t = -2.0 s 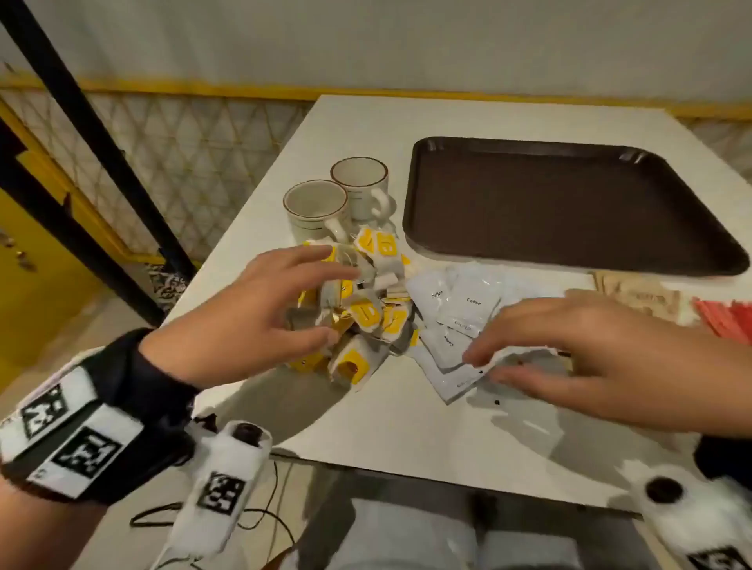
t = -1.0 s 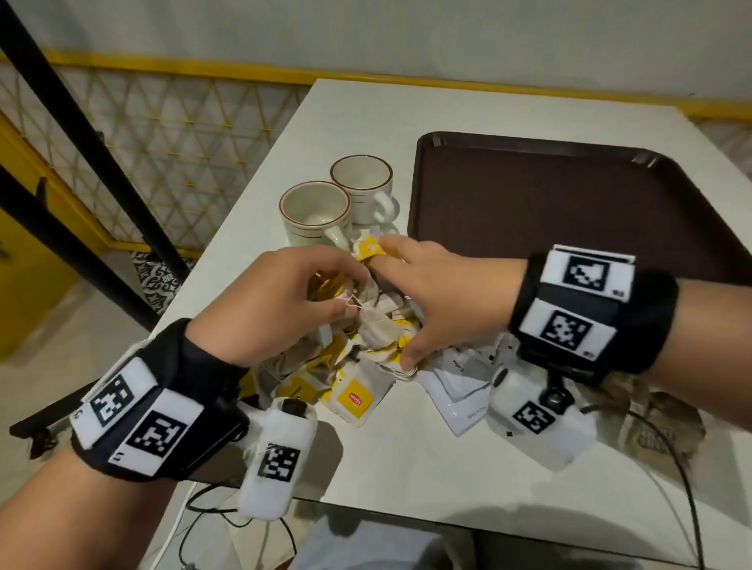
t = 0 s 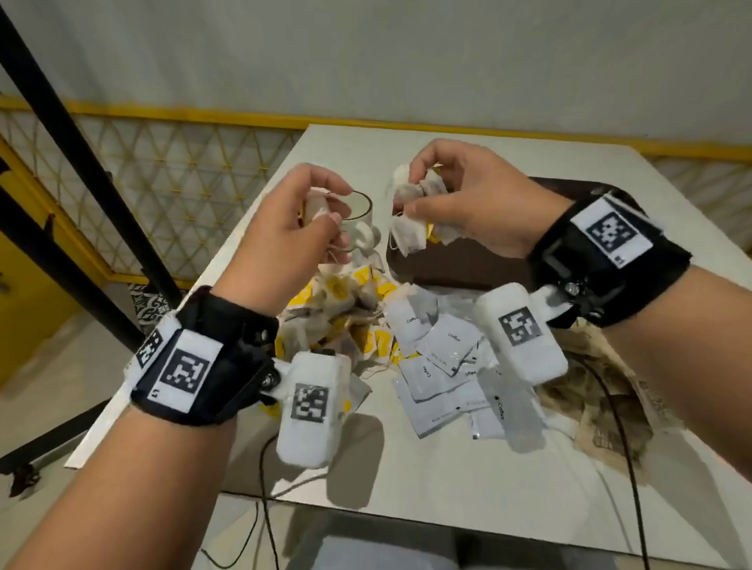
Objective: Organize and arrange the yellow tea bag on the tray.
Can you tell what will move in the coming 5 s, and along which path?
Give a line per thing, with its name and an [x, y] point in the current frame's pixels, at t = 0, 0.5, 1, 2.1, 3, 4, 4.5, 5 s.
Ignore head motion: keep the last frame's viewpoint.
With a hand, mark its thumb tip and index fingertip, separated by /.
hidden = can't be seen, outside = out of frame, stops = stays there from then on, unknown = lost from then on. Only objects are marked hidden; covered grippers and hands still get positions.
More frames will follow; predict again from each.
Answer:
bunch of yellow-tagged tea bags: [414, 214] [517, 242] [492, 246] [490, 244] [503, 247] [492, 263] [486, 257] [485, 262]
left hand: [331, 217]/[348, 197] [506, 225]/[503, 242] [465, 234]/[476, 231] [469, 236]/[475, 229] [457, 261]/[453, 222] [475, 239]/[483, 248] [473, 241]/[473, 244] [473, 242]/[478, 235]
right hand: [403, 209]/[412, 185] [510, 217]/[522, 211] [508, 216]/[501, 228] [507, 233]/[483, 235] [519, 233]/[509, 220] [495, 252]/[491, 243] [492, 257]/[489, 237] [493, 248]/[494, 222]

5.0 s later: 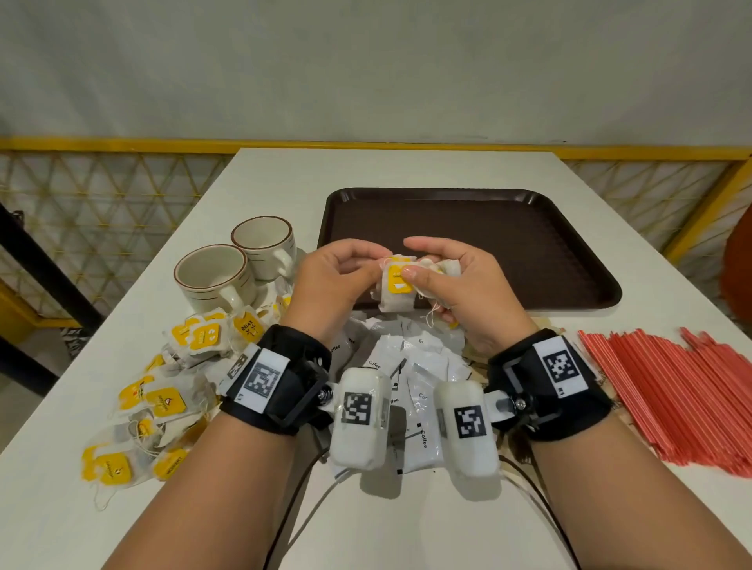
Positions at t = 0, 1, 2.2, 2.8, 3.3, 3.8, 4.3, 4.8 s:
bunch of yellow-tagged tea bags: [399, 282] [407, 284] [396, 274] [408, 277] [423, 289] [394, 269] [396, 275] [407, 287]
left hand: [385, 263]/[389, 255] [396, 270]/[404, 271] [374, 262]/[381, 239] [402, 262]/[393, 233] [422, 281]/[418, 286] [384, 259]/[392, 249] [386, 266]/[386, 249] [390, 283]/[415, 282]
right hand: [404, 268]/[404, 240] [420, 252]/[403, 256] [401, 275]/[415, 257] [412, 261]/[421, 263] [441, 230]/[405, 244] [407, 260]/[402, 266] [406, 271]/[408, 262] [428, 252]/[428, 250]

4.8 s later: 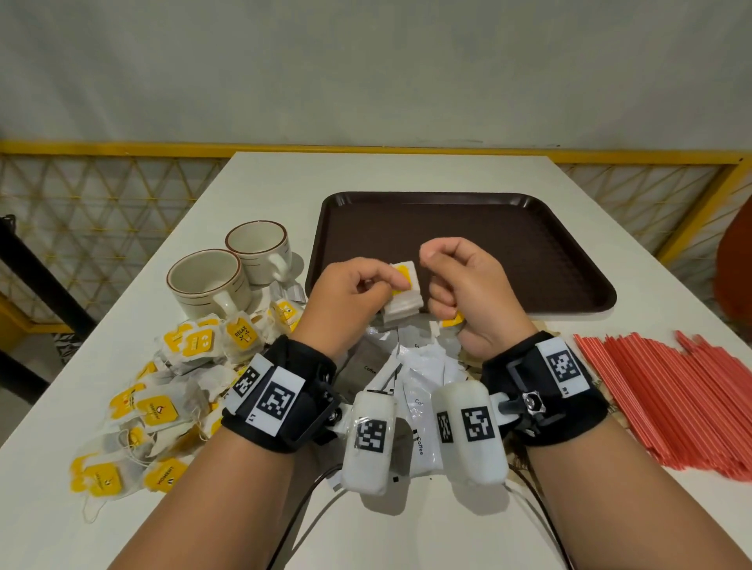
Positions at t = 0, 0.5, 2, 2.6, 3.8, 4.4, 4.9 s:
bunch of yellow-tagged tea bags: [403, 293] [430, 300] [387, 224] [365, 193] [345, 208] stops
left hand: [386, 288]/[410, 287] [440, 306]/[436, 301] [365, 228]/[369, 210] [348, 193]/[347, 182] [335, 188]/[339, 191] [334, 194]/[337, 199] [339, 192]/[339, 200]
right hand: [424, 257]/[423, 255] [447, 241]/[434, 226] [415, 202]/[423, 198] [377, 195]/[376, 181] [354, 210]/[350, 210] [354, 211]/[357, 198] [352, 210]/[354, 196]

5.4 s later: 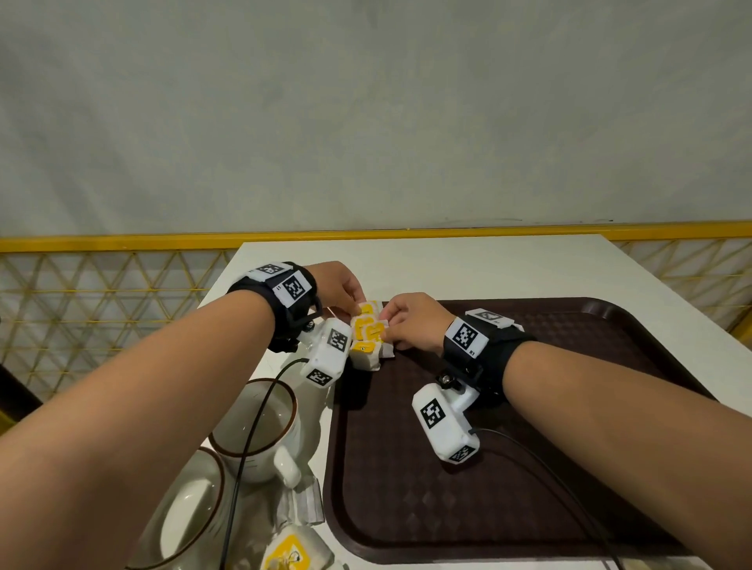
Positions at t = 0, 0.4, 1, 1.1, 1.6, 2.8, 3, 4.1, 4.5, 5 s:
left hand: [360, 311]/[363, 314] [364, 303]/[350, 309] [348, 313]/[340, 311] [347, 318]/[340, 317] [361, 342]/[352, 338] [352, 308]/[352, 305] [351, 310]/[350, 309] [356, 300]/[360, 298] [357, 304]/[355, 302] [352, 318]/[345, 317]
right hand: [384, 337]/[381, 326] [386, 331]/[383, 320] [381, 326]/[385, 321] [371, 326]/[388, 330] [380, 362]/[381, 336] [383, 321]/[369, 314] [385, 318]/[370, 309] [378, 326]/[368, 323] [377, 328]/[368, 324] [382, 331]/[379, 328]

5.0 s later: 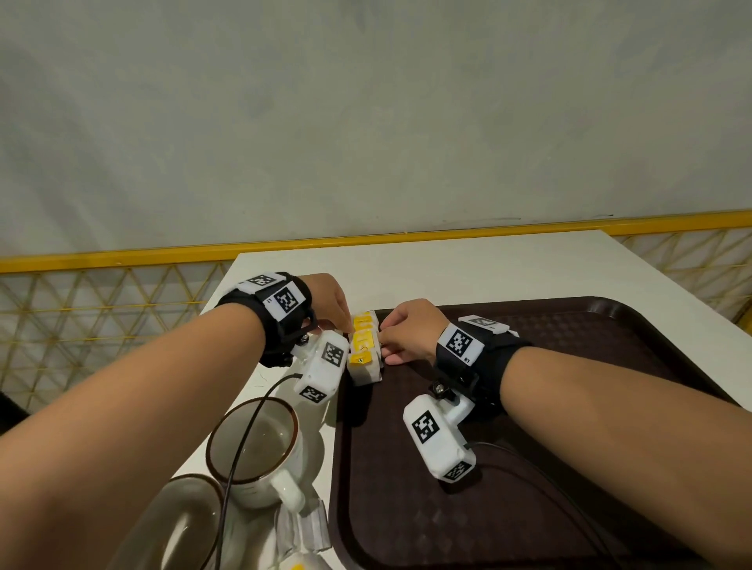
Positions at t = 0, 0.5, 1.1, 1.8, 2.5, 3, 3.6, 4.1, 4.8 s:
left hand: [352, 328]/[345, 327] [363, 332]/[353, 330] [349, 323]/[342, 320] [365, 339]/[359, 338] [360, 340]/[351, 333] [358, 348]/[354, 336] [360, 338]/[354, 335] [358, 336]/[352, 334] [359, 336]/[344, 330]
right hand: [384, 341]/[380, 338] [389, 338]/[385, 338] [376, 339]/[384, 349] [376, 360]/[386, 340] [380, 339]/[380, 339] [366, 365]/[373, 327] [362, 368]/[375, 342] [373, 363]/[370, 375] [373, 365]/[366, 371]

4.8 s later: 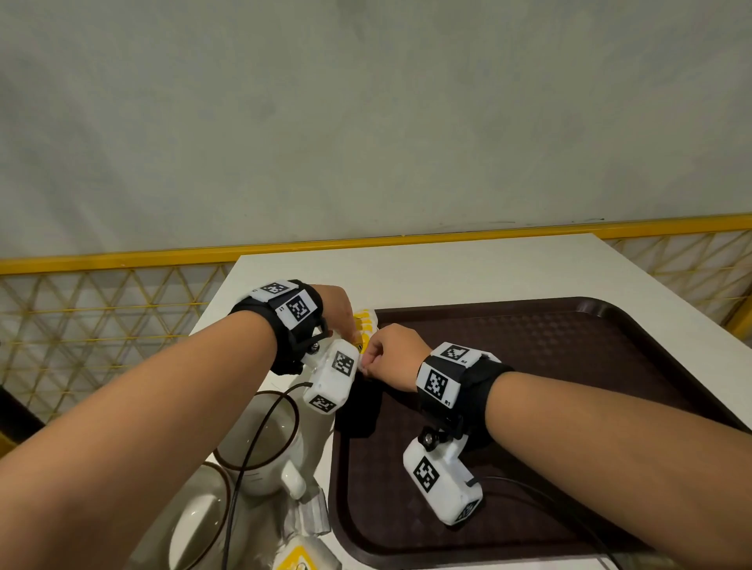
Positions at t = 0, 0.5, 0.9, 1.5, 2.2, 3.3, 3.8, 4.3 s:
handful of yellow-tagged tea bags: hidden hidden hidden hidden outside [375, 504] [469, 446] [483, 487]
left hand: [357, 334]/[343, 329] [360, 334]/[352, 331] [359, 331]/[358, 329] [352, 320]/[339, 319] outside [271, 507]/[273, 524] [437, 434]/[444, 425] [433, 470]/[441, 466]
right hand: [371, 362]/[364, 368] [385, 331]/[377, 326] [375, 339]/[370, 314] [383, 347]/[371, 344] outside [376, 487]/[353, 483] [472, 470]/[432, 421] [487, 491]/[468, 470]

